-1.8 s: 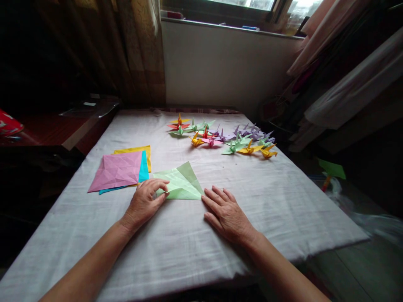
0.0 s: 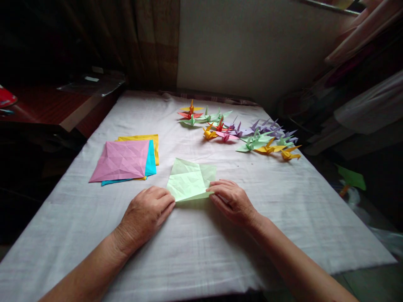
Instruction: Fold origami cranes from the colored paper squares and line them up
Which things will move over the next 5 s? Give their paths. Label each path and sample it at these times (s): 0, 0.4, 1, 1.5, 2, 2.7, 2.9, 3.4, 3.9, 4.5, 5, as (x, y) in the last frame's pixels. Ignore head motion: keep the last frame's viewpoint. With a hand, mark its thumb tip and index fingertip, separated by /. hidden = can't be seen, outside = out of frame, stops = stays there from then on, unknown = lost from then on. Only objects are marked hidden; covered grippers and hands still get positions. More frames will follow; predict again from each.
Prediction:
light green paper square: (191, 181) (189, 179) (189, 180) (186, 178) (190, 179) (187, 181) (186, 182) (195, 187) (197, 189) (197, 180) (194, 177)
left hand: (173, 202)/(172, 204) (172, 197)/(172, 195) (171, 198)/(173, 198) (173, 200)/(182, 197) (168, 201)/(179, 198) (168, 170)/(180, 171) (170, 171)/(181, 171) (174, 182)/(180, 183) (180, 202)/(185, 201) (190, 197)/(191, 195) (204, 209)/(212, 194)
right hand: (212, 195)/(208, 198) (206, 184)/(208, 188) (203, 183)/(206, 187) (190, 192)/(198, 185) (212, 190)/(215, 182) (205, 189)/(203, 167) (205, 185)/(200, 187) (217, 169)/(214, 174) (222, 210)/(211, 199) (221, 193)/(219, 195) (218, 189)/(221, 194)

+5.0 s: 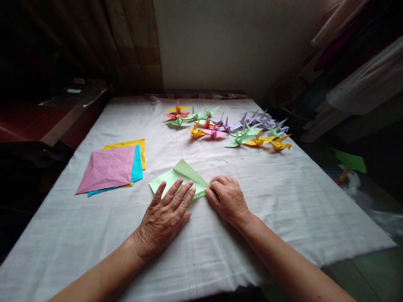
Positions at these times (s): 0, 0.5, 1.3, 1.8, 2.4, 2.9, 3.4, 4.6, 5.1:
light green paper square: (180, 179) (179, 181) (179, 180) (179, 183) (187, 182) (182, 193) (181, 192) (175, 185) (176, 185)
left hand: (190, 211)/(197, 195) (195, 228)/(196, 202) (192, 225)/(193, 200) (170, 227)/(174, 206) (183, 201)/(180, 186) (166, 216)/(169, 220) (164, 214)/(169, 210) (155, 189)/(152, 168) (183, 216)/(184, 193)
right hand: (206, 188)/(210, 193) (206, 190)/(210, 194) (199, 193)/(208, 189) (210, 190)/(213, 189) (216, 187)/(209, 176) (209, 185)/(197, 184) (209, 199)/(196, 194) (197, 186)/(201, 193) (195, 185)/(200, 191)

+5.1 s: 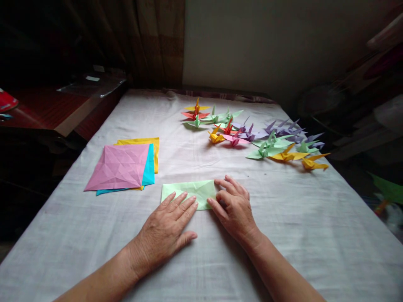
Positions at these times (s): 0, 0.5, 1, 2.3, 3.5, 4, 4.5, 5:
light green paper square: (190, 194) (189, 193) (189, 193) (197, 202) (191, 195) stops
left hand: (196, 233)/(199, 206) (195, 232)/(198, 206) (180, 245)/(188, 208) (188, 228)/(193, 211) (178, 217)/(182, 195) (190, 237)/(192, 203) (188, 239)/(193, 204) (179, 235)/(190, 214)
right hand: (211, 198)/(216, 205) (208, 201)/(206, 188) (218, 201)/(210, 192) (229, 210)/(206, 199) (200, 193)/(198, 176) (200, 191)/(198, 178) (195, 203)/(199, 192) (207, 200)/(206, 191)

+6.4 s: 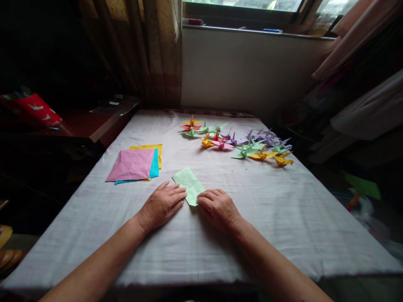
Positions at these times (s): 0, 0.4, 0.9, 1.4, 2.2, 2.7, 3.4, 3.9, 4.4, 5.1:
light green paper square: (190, 185) (188, 182) (188, 182) (187, 182) (189, 183) (192, 182) (201, 183) (196, 186) (192, 186) (196, 185)
left hand: (182, 201)/(188, 197) (180, 201)/(188, 191) (181, 201)/(189, 193) (182, 200)/(189, 194) (181, 201)/(188, 195) (186, 190)/(186, 194) (191, 180)/(192, 183) (189, 187)/(190, 190) (176, 187)/(180, 178) (184, 194)/(192, 188)
right hand: (199, 203)/(198, 206) (202, 190)/(203, 195) (203, 188)/(201, 183) (202, 188)/(203, 191) (210, 195)/(210, 194) (211, 193)/(211, 194) (214, 185)/(212, 170) (203, 185)/(201, 175) (196, 178)/(192, 168) (210, 198)/(197, 195)

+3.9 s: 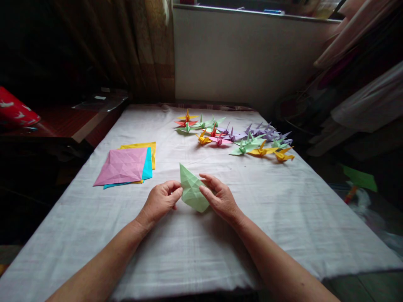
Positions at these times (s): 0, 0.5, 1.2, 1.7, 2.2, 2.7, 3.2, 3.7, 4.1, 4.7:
light green paper square: (193, 189) (188, 187) (192, 187) (189, 181) (188, 180) (187, 179) (189, 181) (189, 182) (188, 180) (185, 181)
left hand: (185, 191)/(186, 193) (171, 190)/(175, 180) (180, 197)/(188, 190) (180, 198)/(187, 190) (181, 198)/(190, 190) (181, 197)/(190, 190) (180, 208)/(187, 191) (179, 199)/(184, 193) (180, 194)/(183, 193) (179, 195)/(184, 192)
right hand: (200, 188)/(198, 176) (192, 179)/(188, 168) (207, 201)/(194, 197) (200, 188)/(201, 193) (199, 183)/(202, 187) (192, 188)/(196, 186) (208, 189)/(209, 189) (204, 189)/(204, 181) (196, 183)/(198, 181) (194, 182)/(194, 179)

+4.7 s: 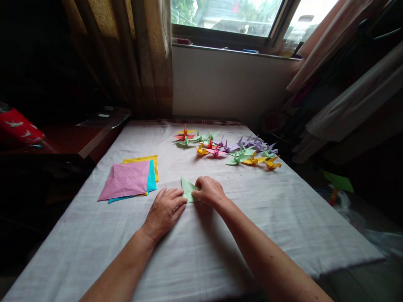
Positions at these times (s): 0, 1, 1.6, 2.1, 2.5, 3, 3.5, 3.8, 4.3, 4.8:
light green paper square: (188, 190) (189, 199) (188, 196) (187, 198) (186, 199) (187, 198) (188, 199) (188, 201) (184, 203) (184, 201)
left hand: (183, 205)/(188, 202) (186, 202)/(183, 203) (186, 196)/(179, 187) (186, 195)/(184, 197) (188, 195)/(183, 198) (188, 195)/(186, 193) (185, 196)/(185, 195) (183, 198)/(184, 195) (180, 198)/(179, 188) (183, 201)/(182, 186)
right hand: (196, 192)/(196, 189) (193, 189)/(195, 197) (192, 197)/(189, 199) (187, 200)/(186, 197) (187, 201)/(186, 198) (189, 197)/(186, 196) (192, 195)/(188, 196) (193, 196)/(188, 197) (194, 198)/(190, 201) (193, 199)/(189, 200)

